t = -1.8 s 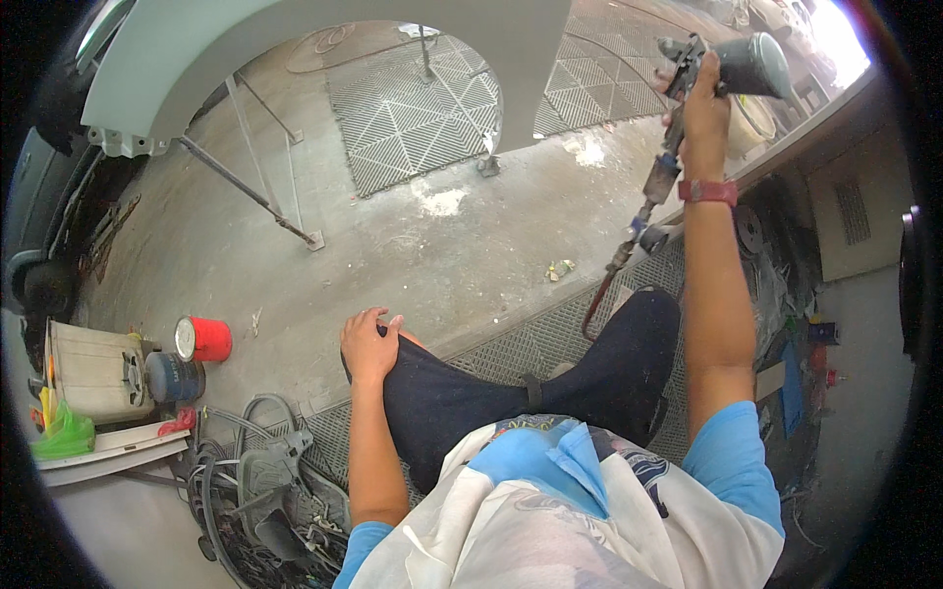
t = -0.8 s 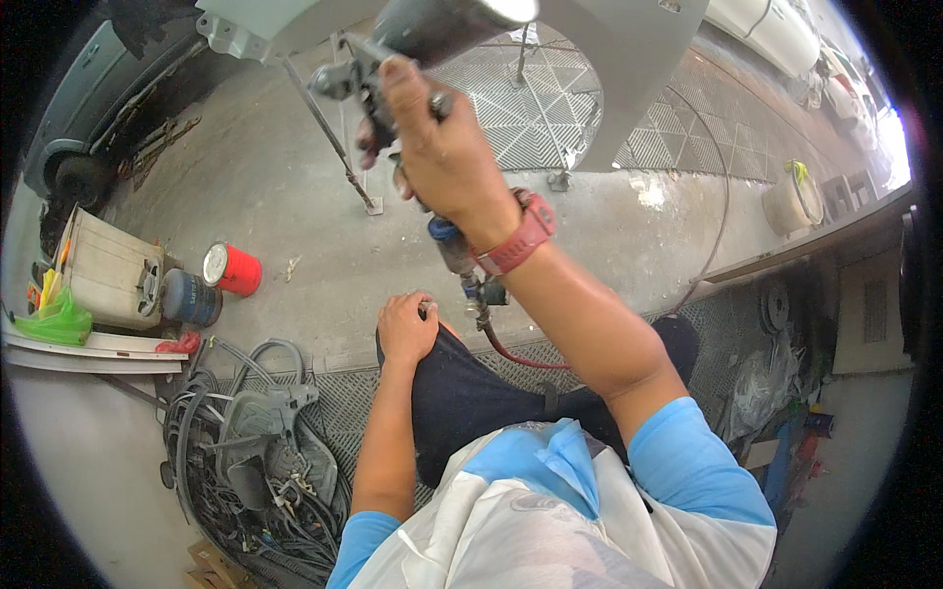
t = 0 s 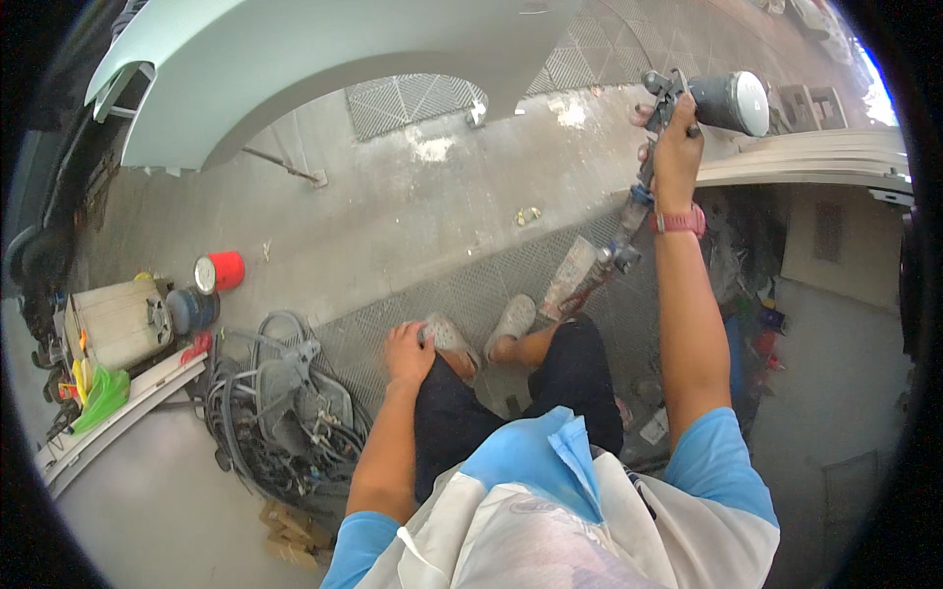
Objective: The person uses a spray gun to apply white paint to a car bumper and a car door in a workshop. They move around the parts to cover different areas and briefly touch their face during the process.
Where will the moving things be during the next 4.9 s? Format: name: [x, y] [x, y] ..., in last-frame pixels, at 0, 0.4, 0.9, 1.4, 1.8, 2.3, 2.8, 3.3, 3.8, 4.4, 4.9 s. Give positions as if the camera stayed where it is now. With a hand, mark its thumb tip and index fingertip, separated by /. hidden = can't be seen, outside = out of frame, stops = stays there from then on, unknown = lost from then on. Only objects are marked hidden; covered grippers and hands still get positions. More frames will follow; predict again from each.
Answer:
spray gun with paint cup: [678, 97] [538, 87] [215, 220] [271, 142] [612, 62] [714, 44] [327, 51] [122, 206] outside [721, 3] outside
red air hose: [567, 309] [529, 395] [322, 460] [342, 458] [507, 428] [517, 351] [397, 479] [284, 491] [412, 486] [593, 372] [539, 408]
left hand: [434, 331]/[425, 321] [494, 239]/[513, 228] [271, 321]/[288, 308] [327, 290]/[360, 272] [355, 409]/[358, 406] [356, 442]/[353, 433] [322, 430]/[323, 423] [320, 448]/[325, 444] [322, 418]/[324, 412] [332, 420]/[333, 415] [329, 424]/[332, 418]
right hand: [685, 95]/[646, 110] [538, 92]/[505, 118] [194, 244]/[221, 211] [246, 159]/[275, 191] [623, 56]/[579, 97] [718, 22]/[675, 48] [303, 50]/[316, 113] [98, 220]/[137, 207] outside/[381, 46] outside/[695, 18] outside

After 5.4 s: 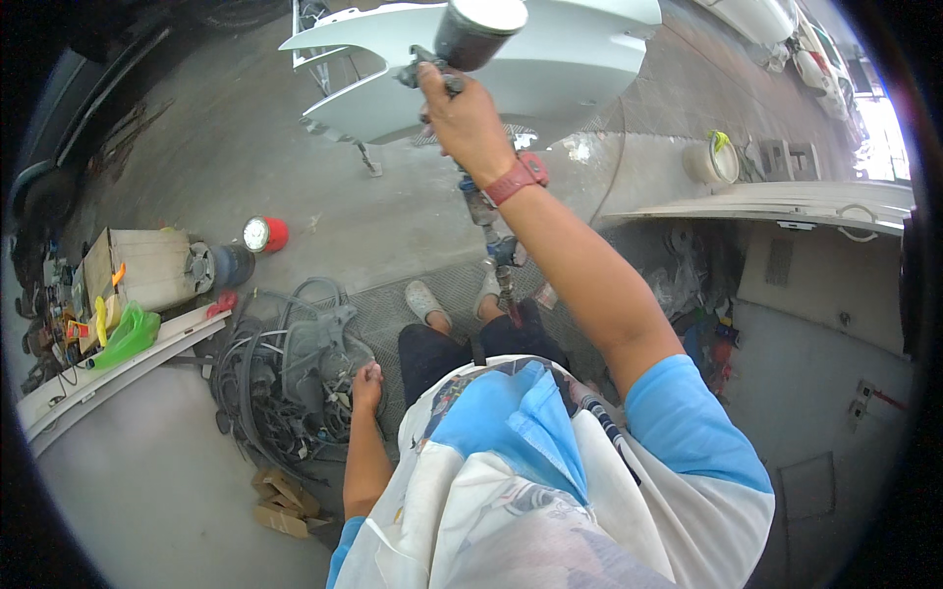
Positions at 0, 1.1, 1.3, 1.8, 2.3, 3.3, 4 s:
spray gun with paint cup: [436, 71] [714, 78] [721, 73] [531, 17] [284, 34] [716, 11] outside
red air hose: [516, 321] [619, 269] [598, 242] [551, 294] [418, 285] [658, 265] [654, 241]
left hand: [378, 366]/[375, 364] [404, 350]/[398, 349] [435, 333]/[425, 327] [532, 316]/[542, 282] [456, 323]/[464, 309] [539, 285]/[533, 279] [529, 283]/[524, 280]
right hand: [423, 66]/[422, 95] [715, 68]/[698, 86] [719, 57]/[704, 70] [522, 4]/[509, 36] [260, 36]/[273, 63] outside/[700, 19] outside

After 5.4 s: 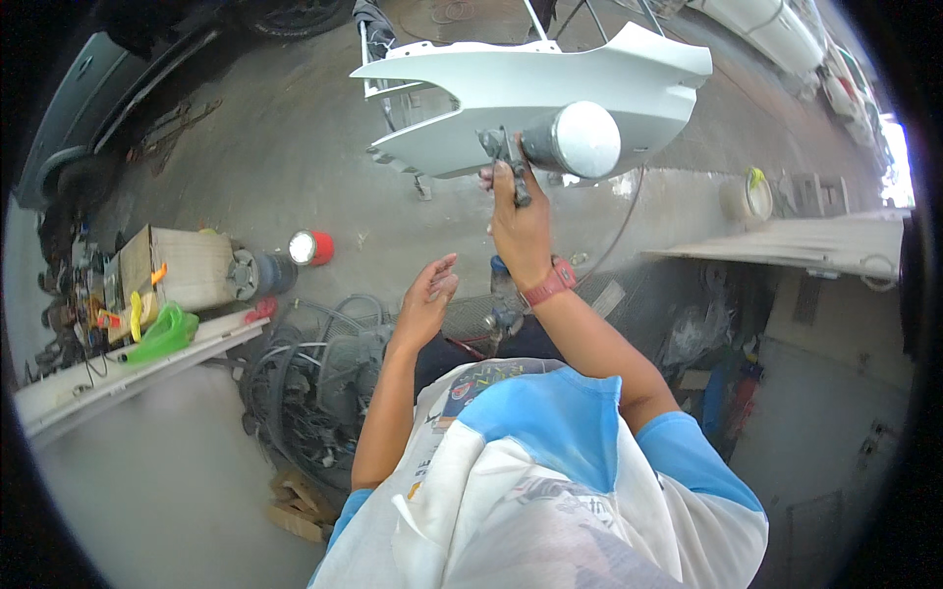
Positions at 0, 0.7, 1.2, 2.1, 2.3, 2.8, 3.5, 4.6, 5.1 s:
spray gun with paint cup: [516, 152] [420, 107] [345, 202] [746, 306] [770, 282] [794, 186] [804, 94] [812, 75] [821, 104]
red air hose: [469, 349] [380, 365] [382, 356] [523, 337] [558, 335] [620, 285] [693, 201] [735, 90] [730, 66]
left hand: [452, 279]/[449, 261] [345, 385]/[347, 391] [348, 326]/[350, 319] [460, 312]/[456, 302] [479, 317]/[472, 308] [512, 317]/[501, 314] [595, 299]/[582, 302] [682, 150]/[674, 155] [660, 76]/[650, 78]
right hand: [495, 166]/[512, 141] [381, 104]/[412, 115] [324, 215]/[347, 203] [739, 296]/[756, 298] [762, 275]/[775, 274] [785, 175]/[783, 168] [798, 82]/[794, 79] [809, 68]/[806, 68] [820, 99]/[820, 102]

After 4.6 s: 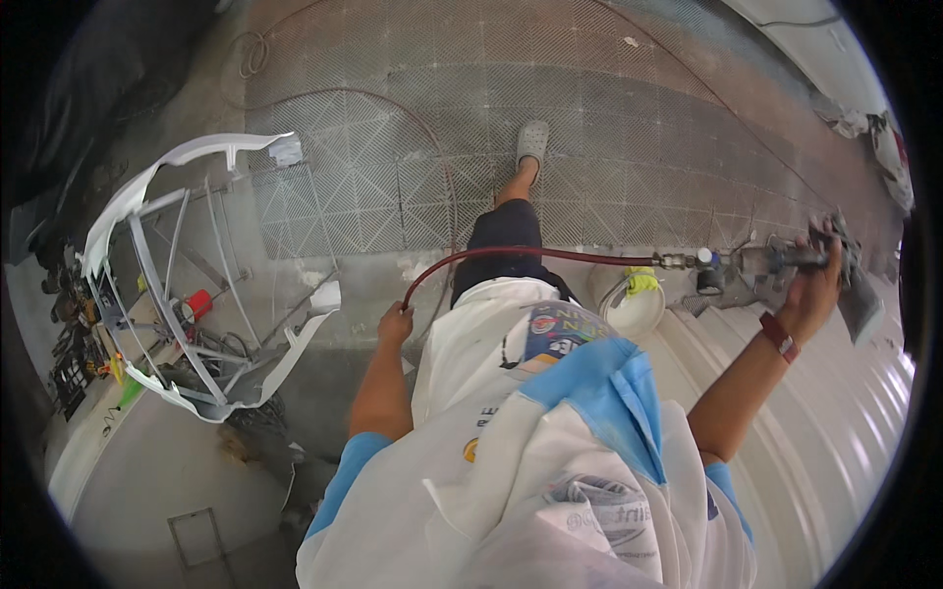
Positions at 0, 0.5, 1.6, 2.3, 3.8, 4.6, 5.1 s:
spray gun with paint cup: [828, 256] [814, 339] [588, 275] [589, 280] hidden hidden hidden
red air hose: [516, 250] [618, 132] [581, 125] [580, 134] [472, 48] stops
left hand: [410, 307]/[403, 307] [455, 145]/[443, 146] [542, 185]/[542, 168] [550, 173]/[547, 158] unknown
right hand: [833, 239]/[829, 224] [829, 268]/[829, 265] [627, 250]/[620, 264] [626, 259]/[622, 262] [713, 178]/[712, 179] outside/[652, 0] outside

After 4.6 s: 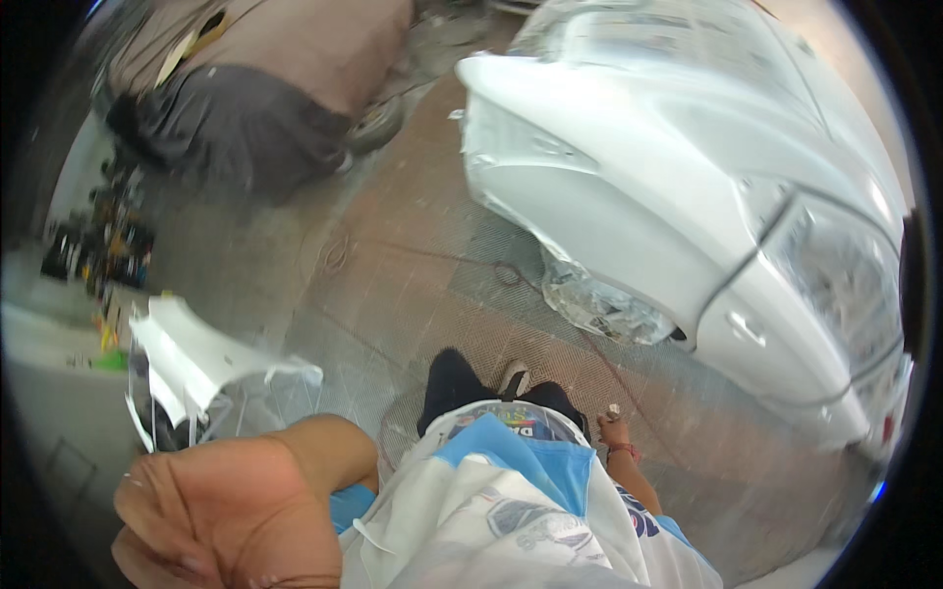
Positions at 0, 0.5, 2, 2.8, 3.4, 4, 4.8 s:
small piece of masking tape: [613, 411] [555, 292] [229, 67] [132, 218] [107, 275] [104, 339] [110, 403]
right hand: [598, 418]/[610, 414] [545, 296]/[558, 287] [225, 63]/[231, 61] [129, 218]/[131, 220] [105, 276]/[107, 279] [103, 337]/[106, 344] [108, 400]/[106, 405]

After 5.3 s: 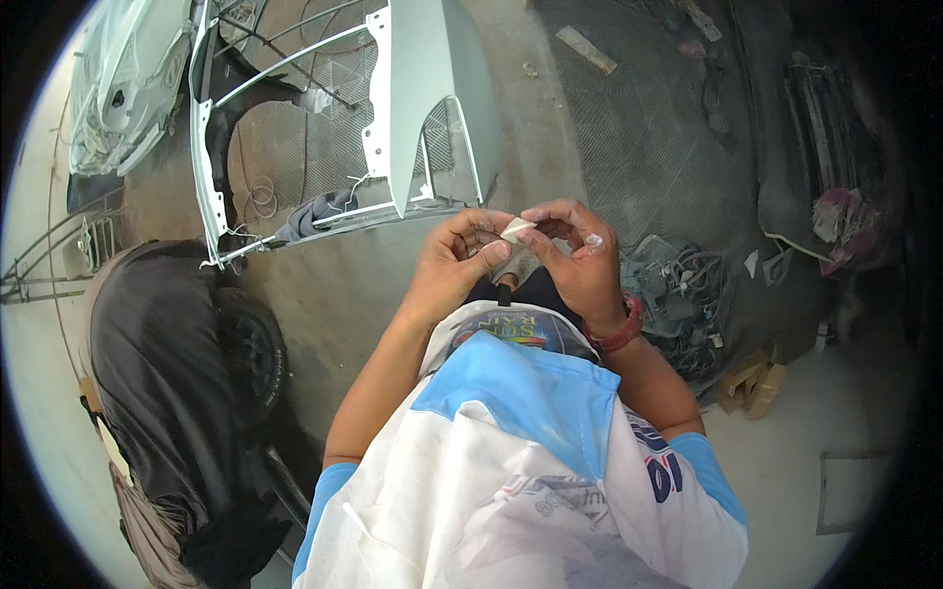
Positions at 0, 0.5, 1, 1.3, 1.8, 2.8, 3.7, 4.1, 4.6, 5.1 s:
small piece of masking tape: [516, 230] [474, 163] [437, 74] [418, 63] [413, 67] [407, 72] [406, 71] [406, 72] [408, 66] [413, 73]
left hand: [507, 244]/[509, 222] [466, 175]/[462, 163] [507, 178]/[479, 129] [529, 161]/[496, 109] [528, 153]/[489, 105] unknown
right hand: [521, 239]/[526, 221] [478, 170]/[475, 147] [445, 77]/[442, 69] [424, 66]/[421, 58] [420, 67]/[415, 60] [418, 69]/[410, 64] [416, 68]/[409, 64] [417, 69]/[411, 63] [418, 65]/[411, 59] [422, 72]/[420, 66]

